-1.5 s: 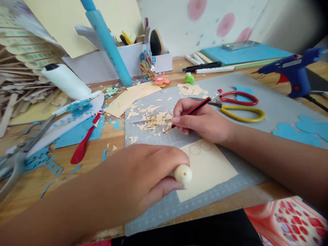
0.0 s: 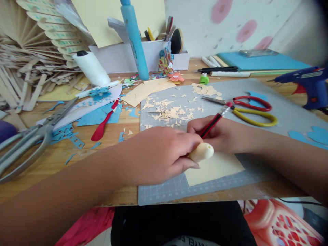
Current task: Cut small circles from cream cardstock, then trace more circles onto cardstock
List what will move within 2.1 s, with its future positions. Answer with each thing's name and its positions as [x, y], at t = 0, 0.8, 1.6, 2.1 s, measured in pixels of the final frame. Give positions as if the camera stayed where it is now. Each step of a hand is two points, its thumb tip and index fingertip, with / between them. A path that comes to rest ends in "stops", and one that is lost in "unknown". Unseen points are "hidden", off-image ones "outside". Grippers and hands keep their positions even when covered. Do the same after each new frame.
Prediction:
red and black pencil: [211, 124] [267, 151] [231, 218] [241, 219]
right hand: [190, 147]/[200, 148] [224, 157]/[229, 154] [201, 186]/[199, 202] [207, 182]/[211, 207]

